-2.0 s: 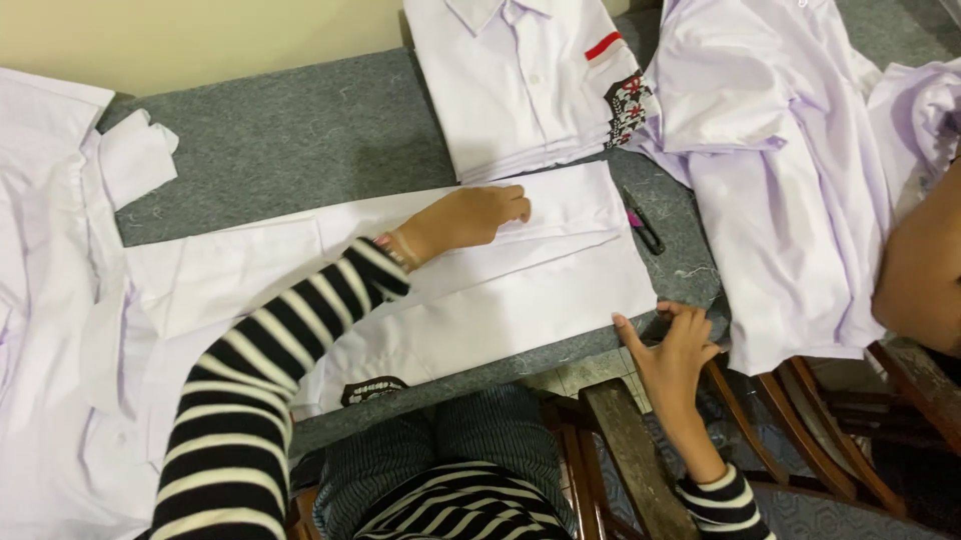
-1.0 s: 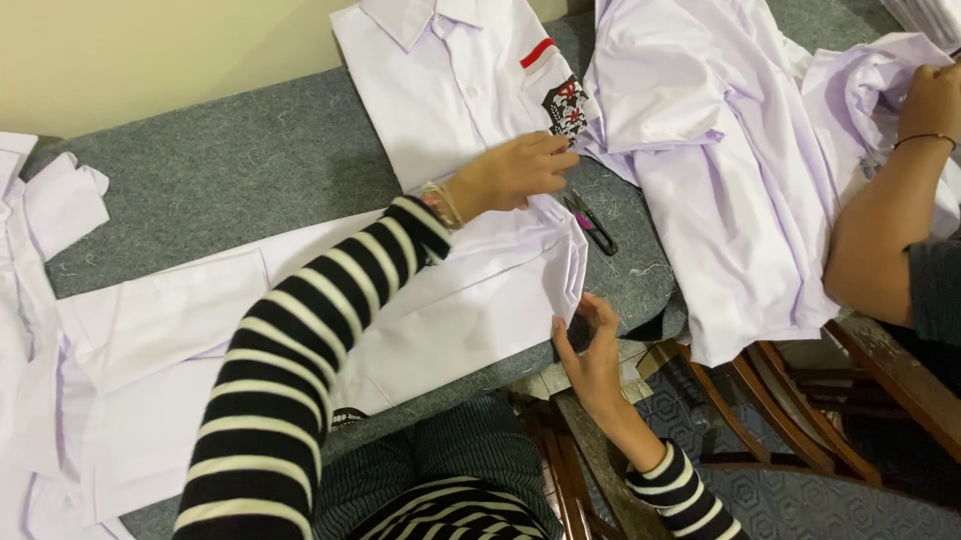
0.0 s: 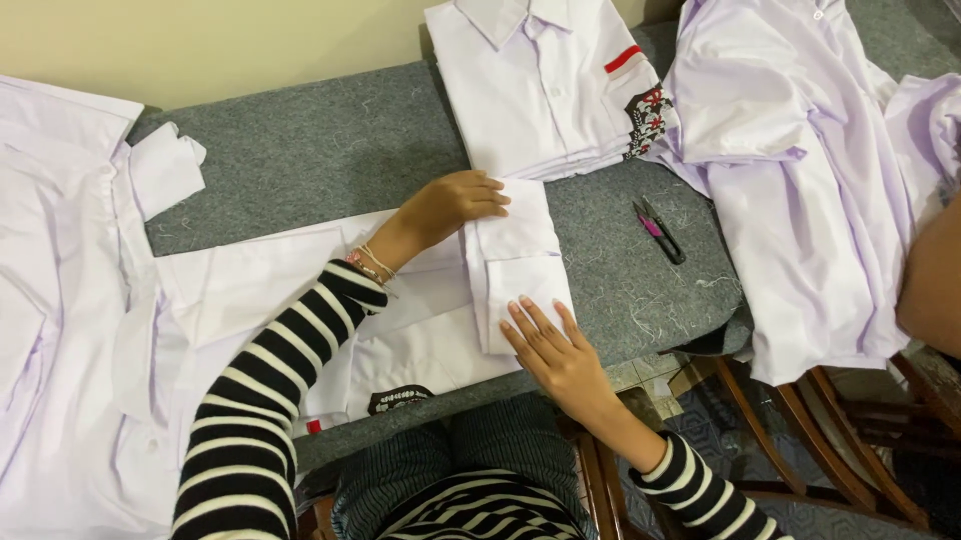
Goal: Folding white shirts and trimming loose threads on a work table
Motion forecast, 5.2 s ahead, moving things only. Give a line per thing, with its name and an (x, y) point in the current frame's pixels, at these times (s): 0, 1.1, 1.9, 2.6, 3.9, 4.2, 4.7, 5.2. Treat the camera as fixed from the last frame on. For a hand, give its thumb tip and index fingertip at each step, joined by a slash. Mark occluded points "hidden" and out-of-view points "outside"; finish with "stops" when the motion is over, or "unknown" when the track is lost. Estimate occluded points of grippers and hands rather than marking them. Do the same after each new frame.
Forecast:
left hand: (493, 204)/(497, 214) (476, 225)/(500, 225) (511, 217)/(511, 211) (388, 146)/(382, 108) (473, 184)/(459, 187) (488, 222)/(464, 200) (482, 216)/(466, 200) (488, 213)/(483, 185)
right hand: (515, 347)/(498, 323) (585, 354)/(554, 303) (564, 297)/(538, 275) (558, 229)/(547, 216) (520, 249)/(505, 240) (553, 229)/(547, 214) (553, 238)/(548, 222) (545, 268)/(540, 252)

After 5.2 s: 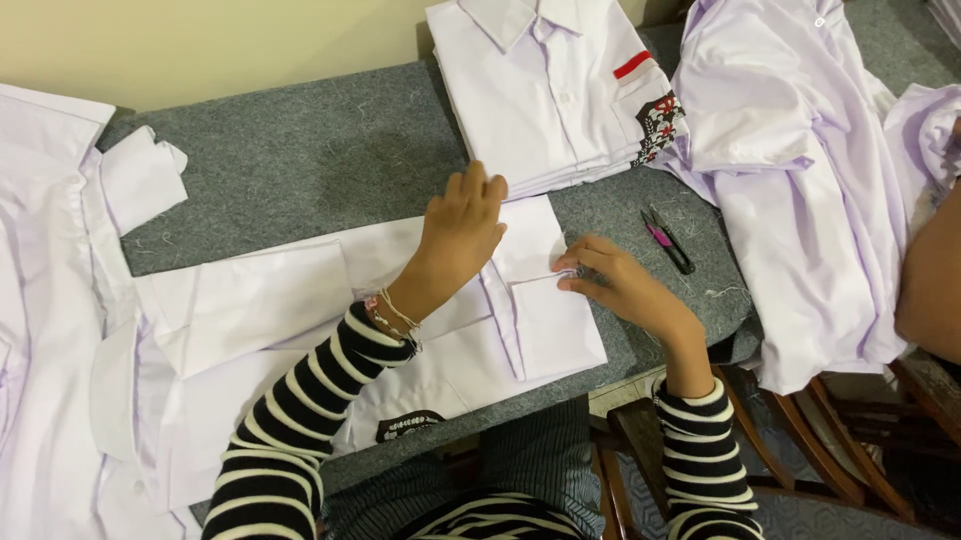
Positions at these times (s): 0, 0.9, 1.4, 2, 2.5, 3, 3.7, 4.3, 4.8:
left hand: (497, 227)/(493, 198) (507, 303)/(509, 286) (509, 289)/(516, 280) (547, 293)/(547, 266) (529, 255)/(545, 263) (538, 255)/(492, 274) (543, 289)/(581, 251) (535, 286)/(565, 259) (542, 261)/(547, 253)
right hand: (562, 286)/(555, 269) (588, 308)/(576, 299) (559, 297)/(551, 271) (602, 289)/(591, 288) (582, 285)/(574, 280) (564, 281)/(560, 271) (592, 273)/(586, 262) (581, 262)/(584, 250) (574, 254)/(584, 229)

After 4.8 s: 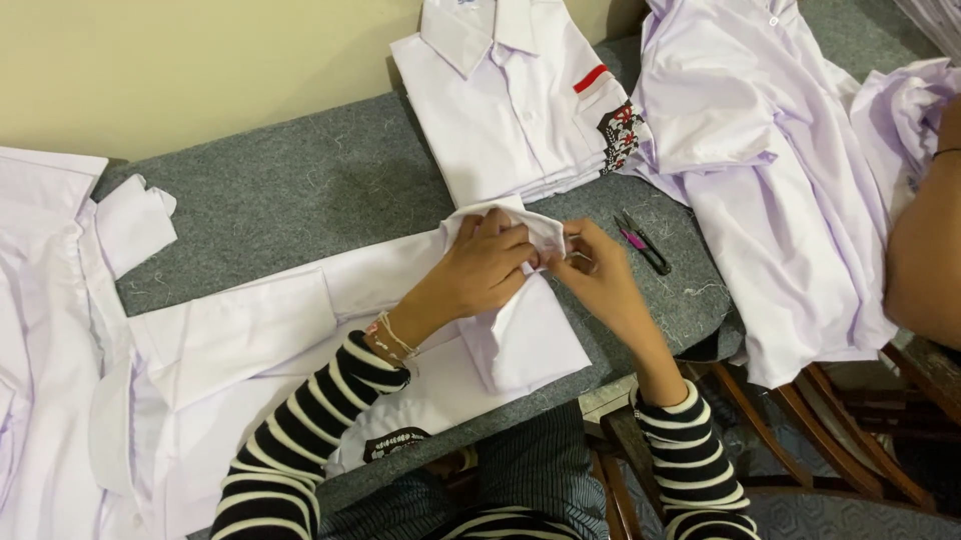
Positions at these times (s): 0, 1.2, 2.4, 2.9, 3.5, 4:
left hand: (520, 272)/(524, 264) (529, 285)/(527, 271) (486, 257)/(463, 218) (473, 274)/(481, 245) (530, 320)/(548, 286) (502, 261)/(514, 250)
right hand: (548, 263)/(556, 238) (542, 264)/(541, 237) (513, 310)/(514, 293) (597, 309)/(585, 300) (564, 279)/(553, 274) (520, 303)/(517, 286)

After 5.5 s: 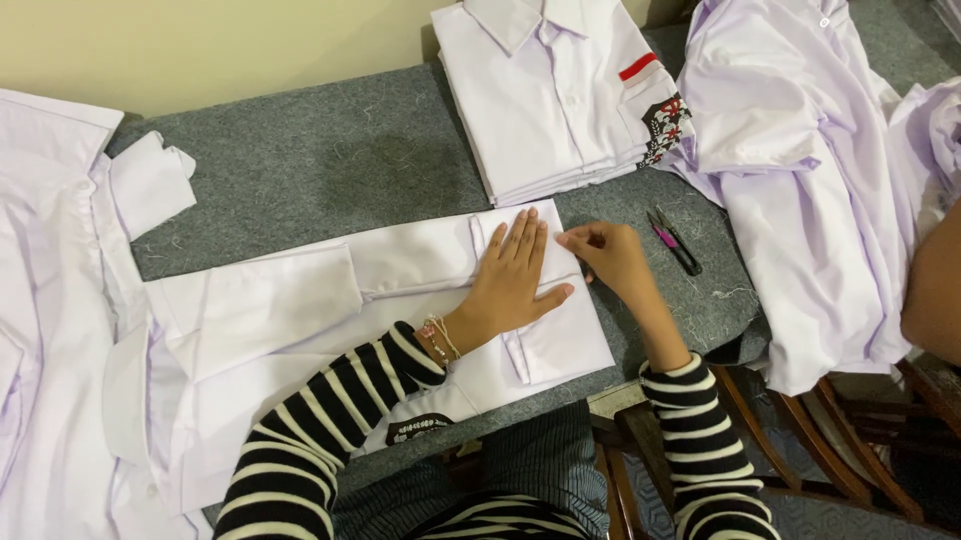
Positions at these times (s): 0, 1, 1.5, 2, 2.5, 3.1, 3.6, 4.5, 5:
left hand: (572, 291)/(544, 224) (557, 276)/(547, 221) stops
right hand: (566, 241)/(568, 238) (574, 273)/(572, 248) (582, 365)/(580, 390) (570, 379)/(565, 396) (558, 378)/(546, 368) (513, 386)/(519, 352) (536, 380)/(554, 392) (545, 373)/(562, 391) (525, 378)/(530, 366)

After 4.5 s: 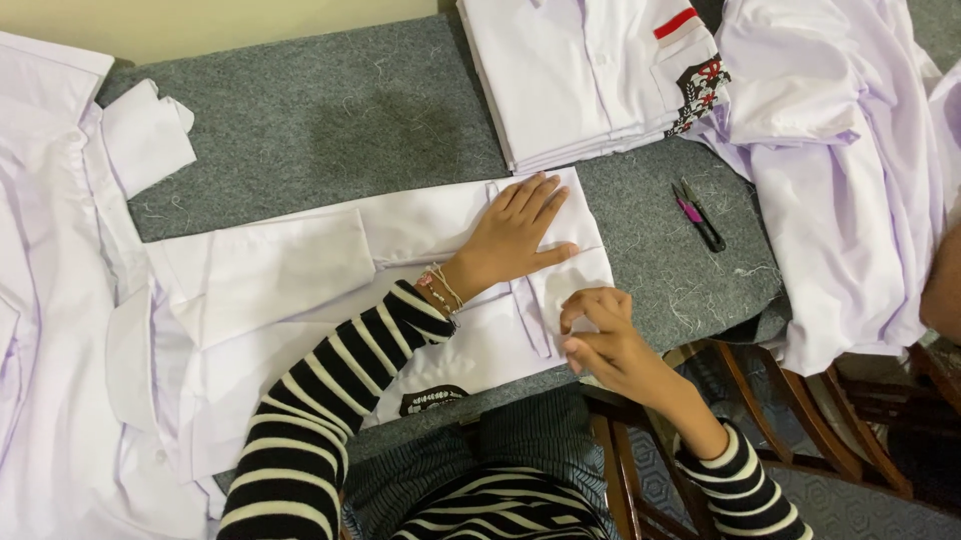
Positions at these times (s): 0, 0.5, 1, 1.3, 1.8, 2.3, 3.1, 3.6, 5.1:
black and pink thread snips: (697, 216) (697, 216) (697, 216) (697, 216) (697, 216) (697, 216) (697, 216) (692, 216) (583, 318)
left hand: (573, 249)/(566, 189) (573, 250)/(567, 190) (575, 251)/(568, 190) (575, 251)/(567, 190) (574, 251)/(567, 189) (570, 250)/(576, 207) (543, 328)/(537, 317) (546, 318)/(539, 313) (549, 315)/(535, 307)
right hand: (561, 348)/(577, 367) (538, 353)/(544, 340) (558, 320)/(554, 313) (540, 341)/(540, 336) (549, 319)/(550, 319) (561, 311)/(560, 315) (570, 299)/(571, 297) (691, 235)/(702, 217) (583, 331)/(580, 307)

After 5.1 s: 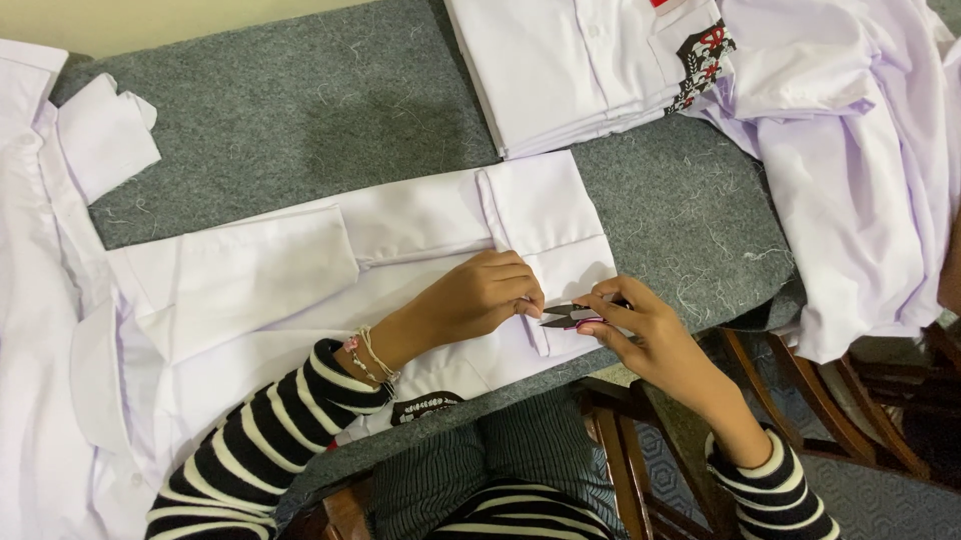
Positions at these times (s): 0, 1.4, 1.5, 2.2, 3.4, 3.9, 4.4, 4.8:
black and pink thread snips: (583, 315) (578, 314) (578, 314) (618, 325) (688, 227) stops
left hand: (546, 313)/(531, 305) (542, 309)/(522, 305) (542, 308)/(522, 305) (551, 309)/(548, 306) (506, 265)/(520, 238) (522, 311)/(531, 248) (515, 276)/(527, 242) (532, 340)/(536, 252)
right hand: (583, 329)/(579, 303) (577, 326)/(573, 308) (577, 324)/(573, 306) (567, 335)/(563, 312) (689, 234)/(697, 229) (554, 317)/(550, 290) (548, 321)/(553, 277) (546, 322)/(551, 279)

